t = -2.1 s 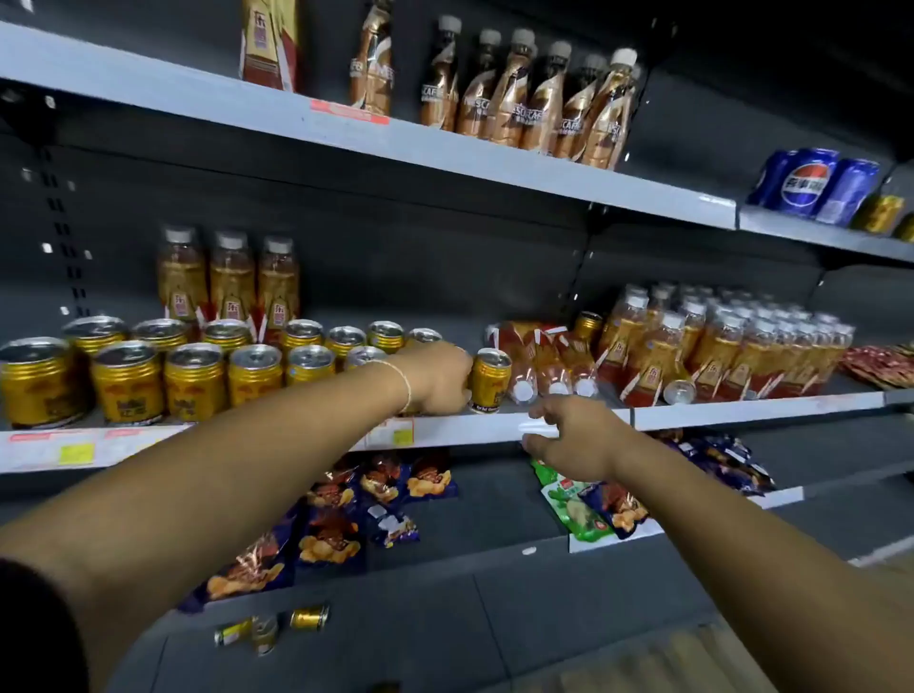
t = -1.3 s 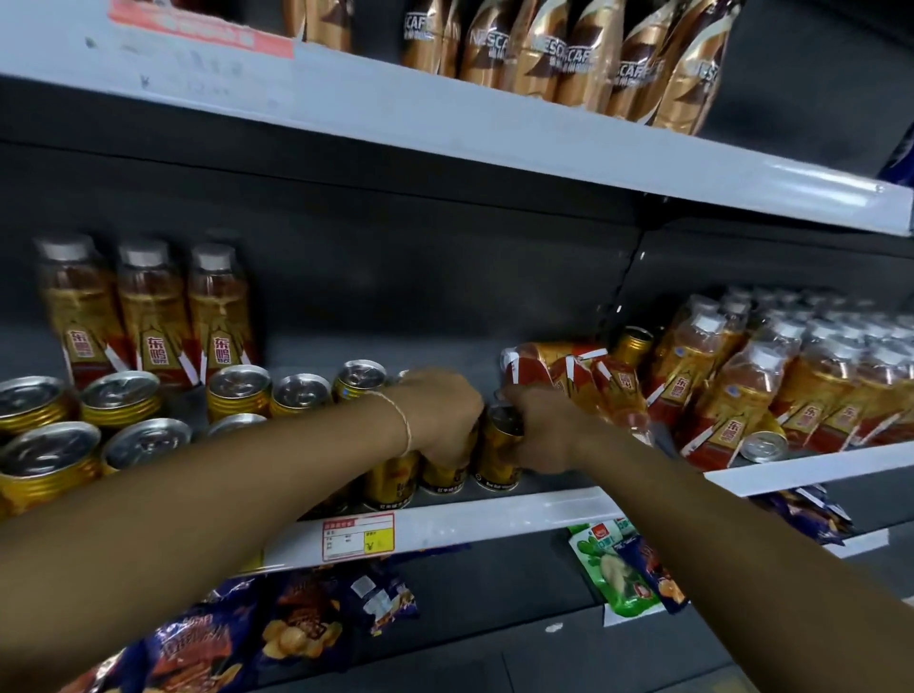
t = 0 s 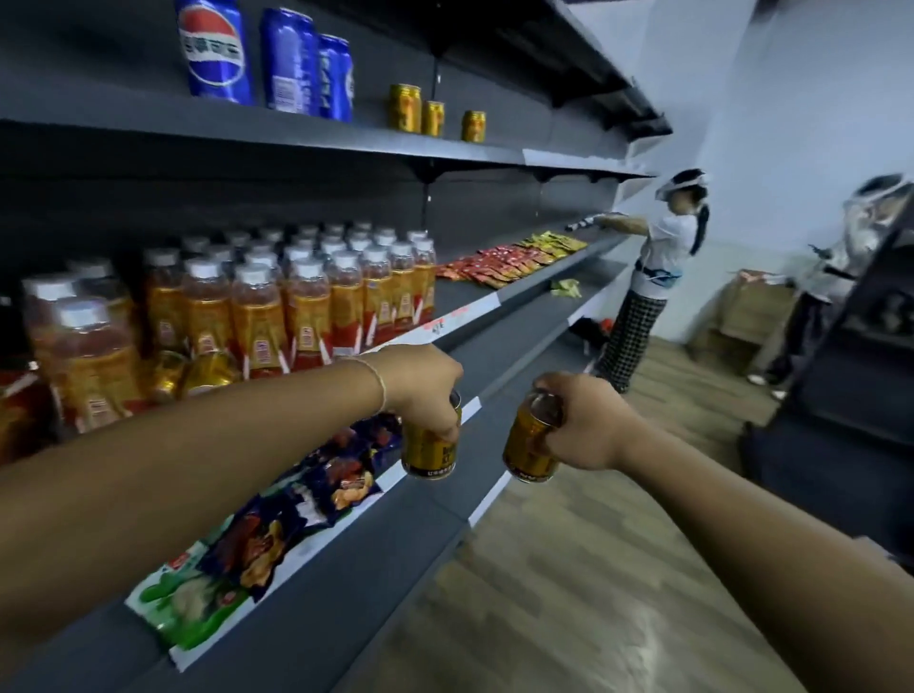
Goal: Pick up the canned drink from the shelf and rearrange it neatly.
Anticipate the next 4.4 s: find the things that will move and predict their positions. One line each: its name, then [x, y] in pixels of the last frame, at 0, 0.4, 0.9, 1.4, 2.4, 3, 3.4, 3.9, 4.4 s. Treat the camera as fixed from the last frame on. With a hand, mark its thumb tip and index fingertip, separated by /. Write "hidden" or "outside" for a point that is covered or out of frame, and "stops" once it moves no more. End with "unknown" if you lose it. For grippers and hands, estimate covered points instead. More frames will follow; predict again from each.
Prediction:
gold drink can: [430, 440] [465, 396] [454, 320] [449, 304] [433, 311] [429, 303] [429, 303] [429, 303] hidden
gold drink can: [534, 436] [532, 377] [491, 299] [474, 273] [470, 264] [470, 264] [470, 264] hidden hidden
amber drink bottle with white cap: hidden hidden hidden [424, 266] [424, 266] [436, 279] [447, 265] [434, 312] [339, 566]
amber drink bottle with white cap: hidden hidden hidden [422, 246] [422, 246] [425, 257] [443, 233] [472, 276] [375, 432]
left hand: [459, 431]/[446, 395] [487, 372]/[474, 358] [464, 289]/[462, 280] [471, 275]/[467, 267] [459, 268]/[447, 265] [445, 263]/[420, 244] [452, 253]/[435, 236] [445, 280]/[399, 255] [345, 488]/[280, 510]
right hand: [547, 432]/[537, 407] [543, 369]/[534, 358] [496, 297]/[488, 286] [476, 276]/[469, 271] [447, 273]/[431, 263] [422, 265]/[404, 240] [433, 240]/[433, 209] [466, 271]/[425, 227] [361, 443]/[259, 383]

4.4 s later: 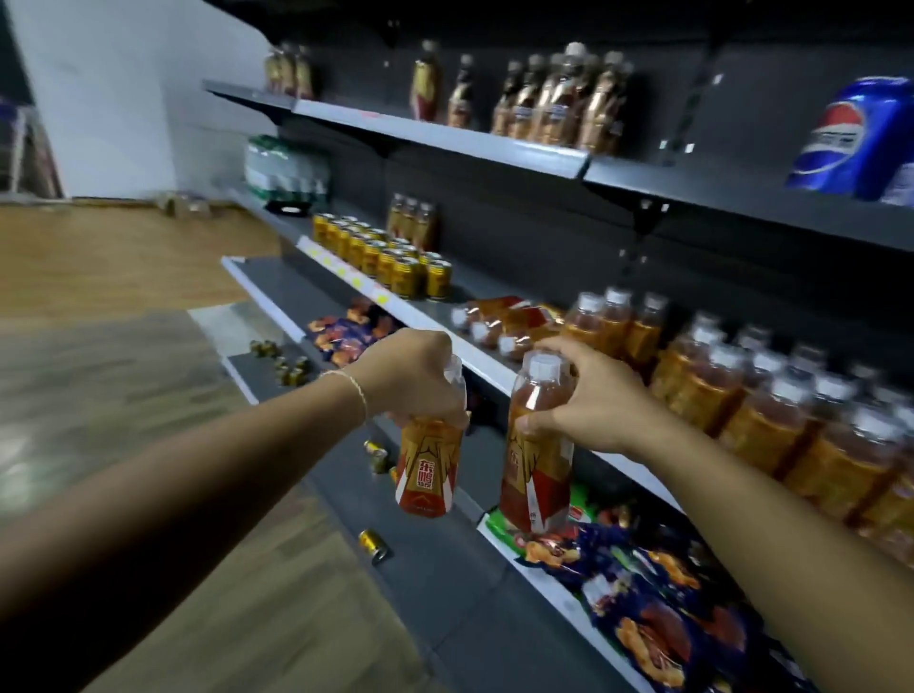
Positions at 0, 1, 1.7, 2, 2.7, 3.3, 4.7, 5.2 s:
gold drink can: hidden hidden hidden [336, 245] [336, 245] [336, 245] [333, 236] [350, 218]
gold drink can: hidden hidden [360, 258] [360, 258] [360, 258] [360, 258] [357, 251] [386, 233]
amber drink bottle with white cap: [430, 443] [361, 233] [348, 179] [349, 177] [369, 200] [382, 216] stops
amber drink bottle with white cap: [537, 446] [407, 224] [366, 181] [363, 179] [384, 201] stops
left hand: [467, 414]/[444, 377] [372, 216]/[356, 192] [349, 185]/[342, 158] [349, 178]/[344, 152] [370, 193]/[367, 179] [385, 208]/[391, 201] [326, 219]/[329, 207] [332, 200]/[341, 192]
right hand: [513, 426]/[528, 342] [401, 225]/[414, 187] [362, 198]/[365, 162] [358, 193]/[366, 161] [376, 201]/[396, 179] [380, 213]/[384, 209] [324, 222]/[337, 210] [337, 205]/[362, 182]

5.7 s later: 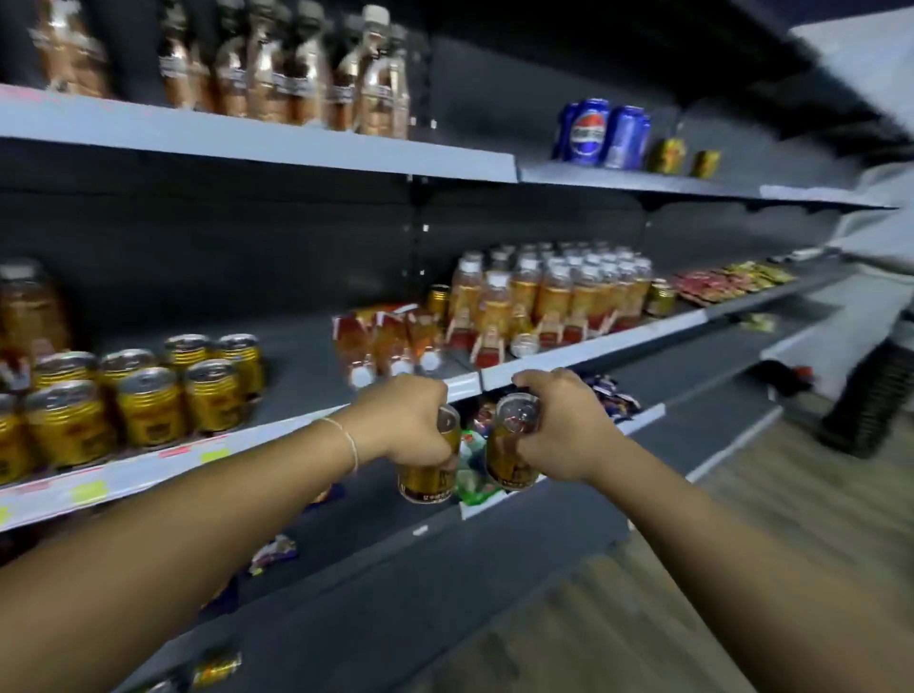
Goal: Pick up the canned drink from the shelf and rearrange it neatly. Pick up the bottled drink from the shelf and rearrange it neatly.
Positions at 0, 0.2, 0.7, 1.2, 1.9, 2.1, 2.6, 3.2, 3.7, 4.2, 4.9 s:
gold drink can: [428, 457] [533, 441] [622, 421] [649, 332] [678, 311] [680, 307] [671, 289] [652, 292] [646, 298] [655, 289] [655, 289]
gold drink can: [513, 440] [611, 446] [682, 452] [696, 358] [692, 321] [690, 311] [674, 264] [650, 262] [642, 280] stops
amber drink bottle with white cap: hidden hidden hidden hidden hidden [623, 265] [623, 265] [623, 265] [623, 265] [623, 265] [643, 274]
left hand: [445, 451]/[434, 425] [556, 441]/[540, 408] [639, 417]/[627, 397] [664, 336]/[654, 310] [675, 312]/[677, 296] [681, 306]/[680, 292] [671, 283]/[662, 267] [654, 297]/[642, 280] [650, 298]/[635, 285] [643, 257]/[634, 249] [661, 276]/[646, 255]
right hand: [509, 440]/[515, 410] [614, 436]/[612, 402] [691, 427]/[683, 397] [709, 345]/[700, 324] [698, 312]/[691, 297] [693, 304]/[690, 296] [673, 261]/[674, 246] [645, 260]/[639, 245] [637, 285]/[624, 274] [632, 255]/[620, 242] [644, 267]/[637, 247]

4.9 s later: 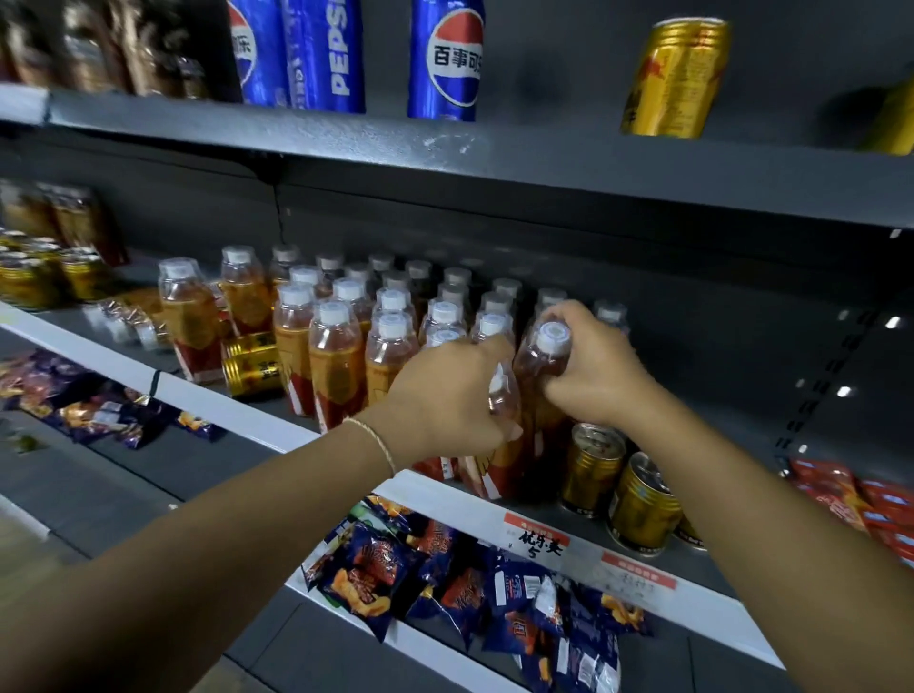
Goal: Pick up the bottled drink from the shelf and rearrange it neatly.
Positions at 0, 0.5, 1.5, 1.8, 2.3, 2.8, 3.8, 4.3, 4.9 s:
amber drink bottle with white cap: [493, 429] [234, 481] outside outside outside outside [79, 238] [58, 227] [61, 225]
amber drink bottle with white cap: [543, 400] [308, 458] outside outside outside outside [124, 241] [99, 227] [102, 226]
left hand: [521, 417]/[509, 348] [236, 451]/[231, 389] outside outside outside outside [43, 214]/[60, 194] [2, 202]/[14, 190] outside
right hand: [546, 382]/[538, 326] [262, 432]/[290, 331] outside outside outside outside [94, 223]/[118, 199] [66, 209]/[92, 190] outside

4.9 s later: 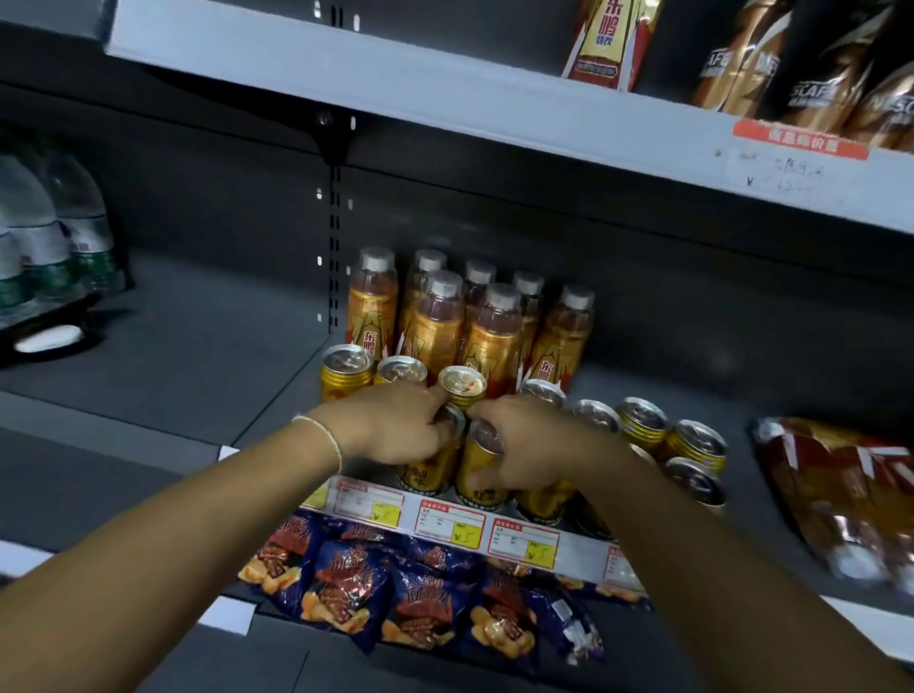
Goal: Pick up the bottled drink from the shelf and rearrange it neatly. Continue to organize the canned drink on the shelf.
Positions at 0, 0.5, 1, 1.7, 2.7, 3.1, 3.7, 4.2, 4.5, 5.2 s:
gold drink can: [433, 450] [443, 445] [473, 413] outside outside outside outside outside outside outside
gold drink can: [483, 463] [483, 459] [550, 474] outside outside outside outside outside outside outside
left hand: [460, 420]/[446, 411] [436, 472]/[442, 410] [479, 463]/[473, 387] outside outside outside outside outside outside outside
right hand: [466, 479]/[469, 413] [473, 482]/[472, 424] [565, 524]/[578, 419] outside outside outside outside outside outside outside

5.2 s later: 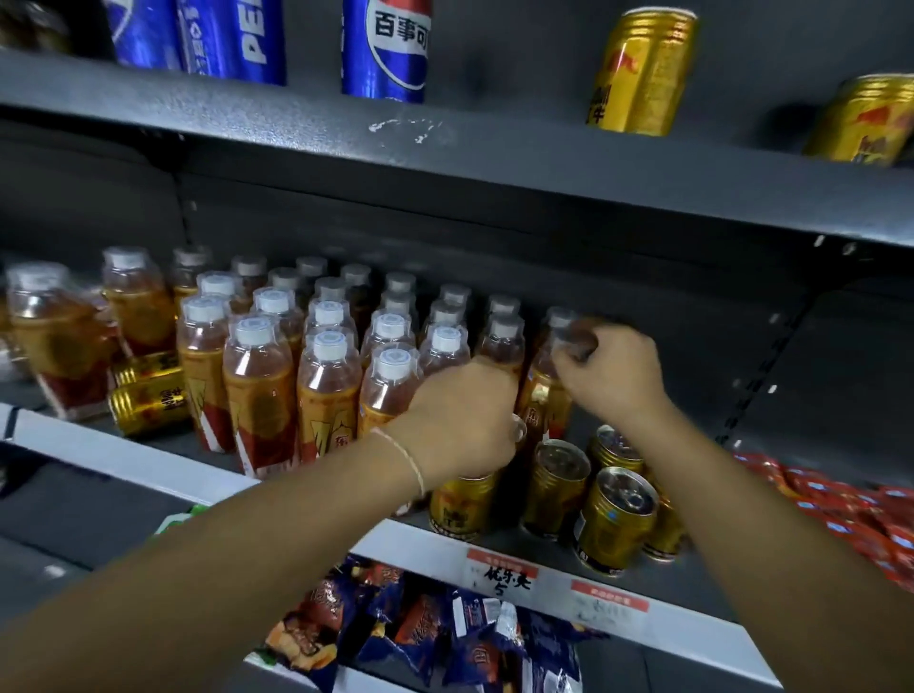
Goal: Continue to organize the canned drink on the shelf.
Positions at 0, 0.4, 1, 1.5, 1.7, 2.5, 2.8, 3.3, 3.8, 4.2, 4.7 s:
amber drink bottle with white cap: [501, 350] [498, 373] [518, 372] [534, 339] [465, 357] outside outside outside outside outside outside
amber drink bottle with white cap: [550, 389] [556, 386] [567, 392] [601, 355] [538, 395] outside outside outside outside outside outside
left hand: [515, 418]/[501, 404] [522, 353]/[523, 351] [530, 384]/[541, 355] [535, 354]/[549, 264] [461, 355]/[474, 250] outside outside outside outside outside outside
right hand: [556, 345]/[563, 350] [544, 374]/[556, 323] [554, 394]/[562, 356] [589, 376]/[602, 281] [522, 382]/[540, 261] outside outside outside outside outside outside

